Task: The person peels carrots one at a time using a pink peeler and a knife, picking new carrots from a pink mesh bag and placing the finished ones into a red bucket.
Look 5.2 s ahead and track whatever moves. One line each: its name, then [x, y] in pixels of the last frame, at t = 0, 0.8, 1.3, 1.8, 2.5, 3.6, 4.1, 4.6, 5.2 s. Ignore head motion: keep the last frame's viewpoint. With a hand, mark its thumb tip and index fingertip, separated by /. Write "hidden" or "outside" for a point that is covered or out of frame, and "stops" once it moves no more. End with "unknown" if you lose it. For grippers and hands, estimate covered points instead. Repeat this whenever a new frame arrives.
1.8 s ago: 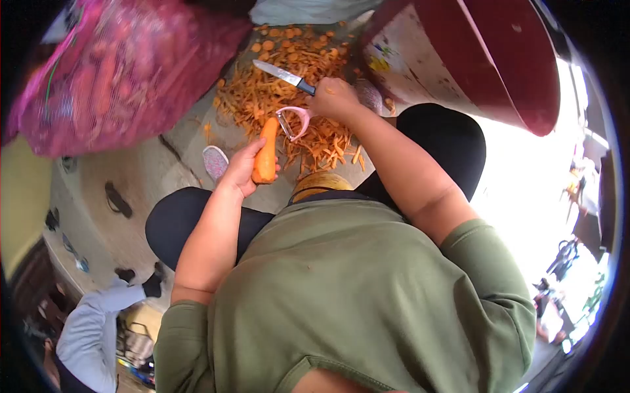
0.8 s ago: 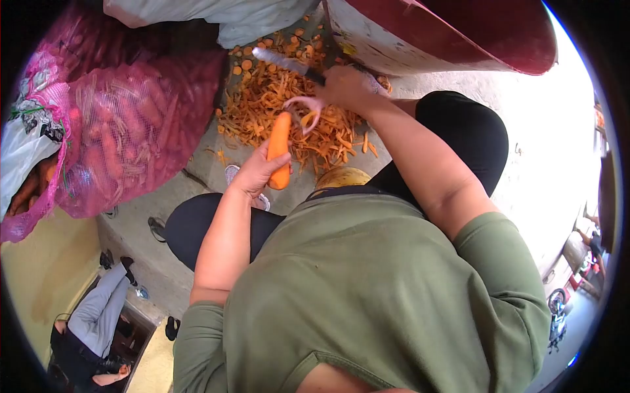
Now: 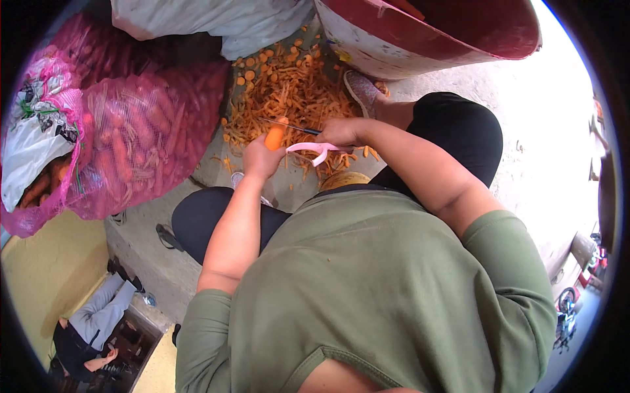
black-handled knife: [293, 127] [249, 92] [284, 45] [260, 59] [284, 98] [326, 92] [325, 94] [231, 91] [223, 121]
pink peeler: [314, 151] [268, 136] [297, 94] [284, 107] [279, 125] [341, 120] [338, 125] [261, 119] [281, 151]
long tapered carrot: [275, 137] [270, 161] [265, 152] [266, 155] [242, 125] [340, 104] [302, 108] [240, 119] [234, 125]
left hand: [284, 148]/[273, 139] [258, 141]/[278, 139] [251, 138]/[274, 141] [252, 140]/[275, 144] [240, 128]/[244, 117] [242, 124]/[248, 123] [236, 124]/[243, 122] [257, 130]/[254, 114] [251, 128]/[250, 122]
right hand: [322, 151]/[327, 151] [277, 120]/[291, 119] [307, 79]/[316, 75] [292, 85]/[301, 75] [280, 116]/[288, 130] [348, 109]/[350, 104] [338, 105]/[342, 98] [239, 115]/[244, 116] [240, 123]/[279, 125]

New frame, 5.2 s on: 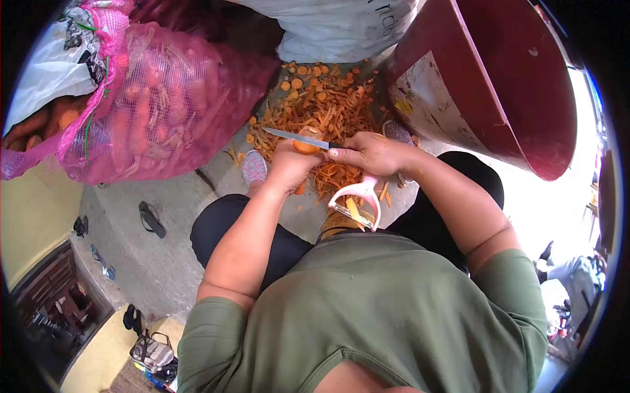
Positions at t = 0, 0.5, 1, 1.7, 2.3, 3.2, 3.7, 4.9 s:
black-handled knife: [303, 140] [298, 129] [297, 127] [294, 136] [295, 132] [311, 109] [291, 139] [337, 136]
pink peeler: [359, 196] [337, 175] [341, 177] [353, 174] [338, 173] [342, 157] [339, 183] [347, 166]
long tapered carrot: [306, 145] [296, 140] [297, 136] [292, 153] [290, 144] [304, 145] [297, 141] [304, 121]
left hand: [326, 157]/[324, 149] [313, 146]/[308, 140] [311, 145]/[305, 136] [304, 163]/[302, 153] [308, 157]/[299, 145] [309, 155]/[296, 139] [312, 153]/[297, 144] [317, 109]/[319, 102]
right hand: [330, 153]/[358, 167] [318, 138]/[339, 151] [318, 137]/[343, 157] [323, 140]/[344, 153] [317, 136]/[341, 149] [324, 118]/[354, 136] [309, 147]/[339, 157] [330, 138]/[355, 144]

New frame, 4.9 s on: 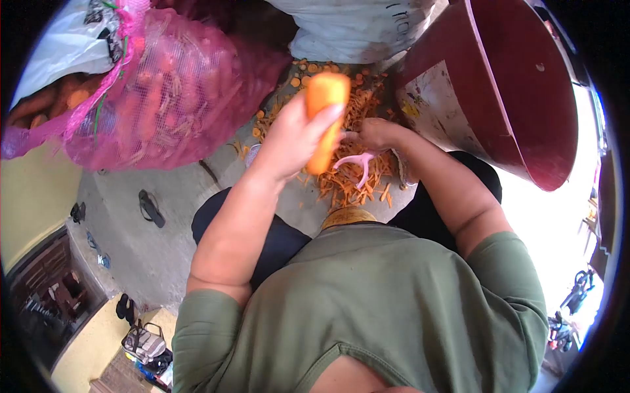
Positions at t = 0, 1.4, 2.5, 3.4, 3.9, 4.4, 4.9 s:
black-handled knife: [348, 135] [337, 80] [309, 73] [336, 55] [291, 113] [296, 107] [317, 77]
pink peeler: [356, 165] [343, 127] [332, 129] [347, 106] [325, 164] [328, 158] [338, 129]
short thick carrot: [76, 99] [87, 148] [314, 153] [315, 157] stops
left hand: [341, 107]/[340, 100] [88, 127]/[81, 123] [302, 134]/[319, 134] [308, 137]/[325, 142] stops
right hand: [342, 136]/[364, 144] [347, 110]/[362, 116] [339, 106]/[346, 99] [357, 90]/[360, 81] [328, 130]/[332, 119] [332, 128]/[340, 120] [344, 103]/[349, 97]

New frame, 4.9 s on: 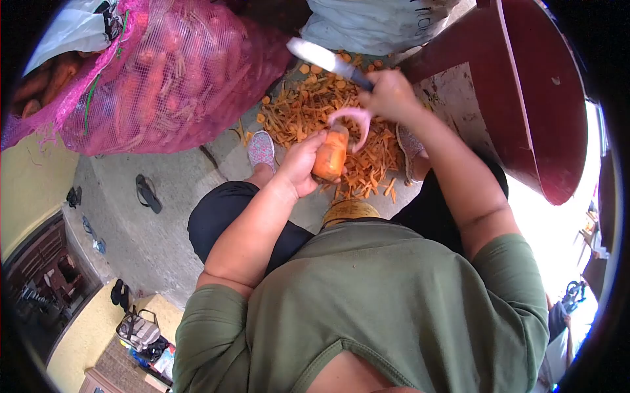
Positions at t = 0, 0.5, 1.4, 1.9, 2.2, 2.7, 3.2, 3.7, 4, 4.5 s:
black-handled knife: [335, 65] [317, 79] [310, 93] [341, 51] [339, 53] [318, 86] [334, 57] [333, 58] [341, 41] [311, 89]
pink peeler: [353, 122] [340, 143] [342, 151] [354, 111] [352, 116] [347, 143] [354, 116] [355, 120] [357, 106] [347, 148]
right hand: [363, 96]/[367, 90] [348, 113]/[356, 108] [343, 122]/[348, 113] [364, 88]/[370, 84] [357, 91]/[361, 84] [350, 115]/[356, 107] [364, 86]/[370, 81] [359, 93]/[366, 88] [366, 81]/[372, 74] [347, 113]/[352, 103]

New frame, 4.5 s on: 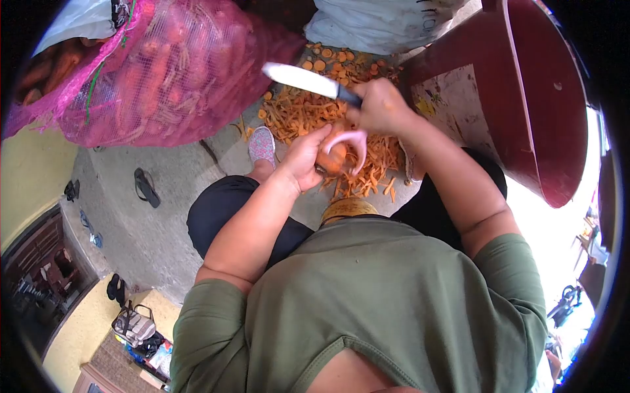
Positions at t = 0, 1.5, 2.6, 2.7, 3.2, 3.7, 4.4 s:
black-handled knife: [317, 84] [340, 53] [331, 63] [365, 35] [341, 40] [312, 90] [330, 58]
pink peeler: [350, 144] [360, 114] [357, 126] [369, 96] [354, 113] [342, 153] [350, 127]
right hand: [352, 110]/[357, 100] [366, 91]/[372, 80] [364, 97]/[371, 90] [375, 80]/[380, 71] [361, 87]/[369, 81] [348, 116]/[350, 103] [356, 96]/[363, 87]

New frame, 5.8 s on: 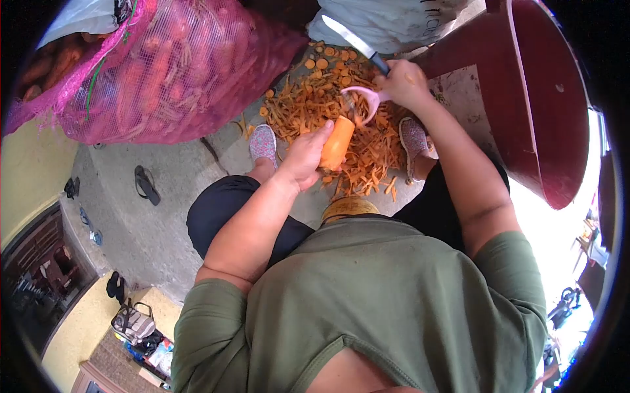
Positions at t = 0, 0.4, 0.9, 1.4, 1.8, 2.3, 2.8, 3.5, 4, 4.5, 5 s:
black-handled knife: [358, 44] [325, 125] [323, 125] [339, 101] [340, 80] [320, 124] [316, 117] [323, 114] [324, 124] [318, 123] [317, 123]
pink peeler: [366, 99] [364, 178] [358, 176] [366, 147] [372, 135] [360, 179] [359, 167] [370, 171] [371, 176] [367, 178] [367, 181]
short thick carrot: [337, 143] [315, 127] [316, 125] [306, 126] [322, 118] [316, 123] [320, 127] [320, 127] [320, 125] stops
left hand: [331, 124]/[343, 132] [329, 142]/[324, 129] [329, 140]/[319, 130] [316, 114]/[314, 112] [328, 129]/[313, 112] [333, 141]/[326, 125] [330, 144]/[323, 129] [336, 139]/[328, 119] [334, 145]/[328, 131] [329, 142]/[323, 126] [339, 140]/[323, 115]
right hand: [377, 81]/[386, 77] [343, 144]/[367, 150] [340, 141]/[364, 152] [354, 122]/[367, 136] [349, 113]/[345, 122] [341, 137]/[364, 152] [339, 131]/[362, 151] [347, 129]/[367, 142] [348, 136]/[370, 150] [342, 136]/[367, 150] [342, 136]/[359, 150]

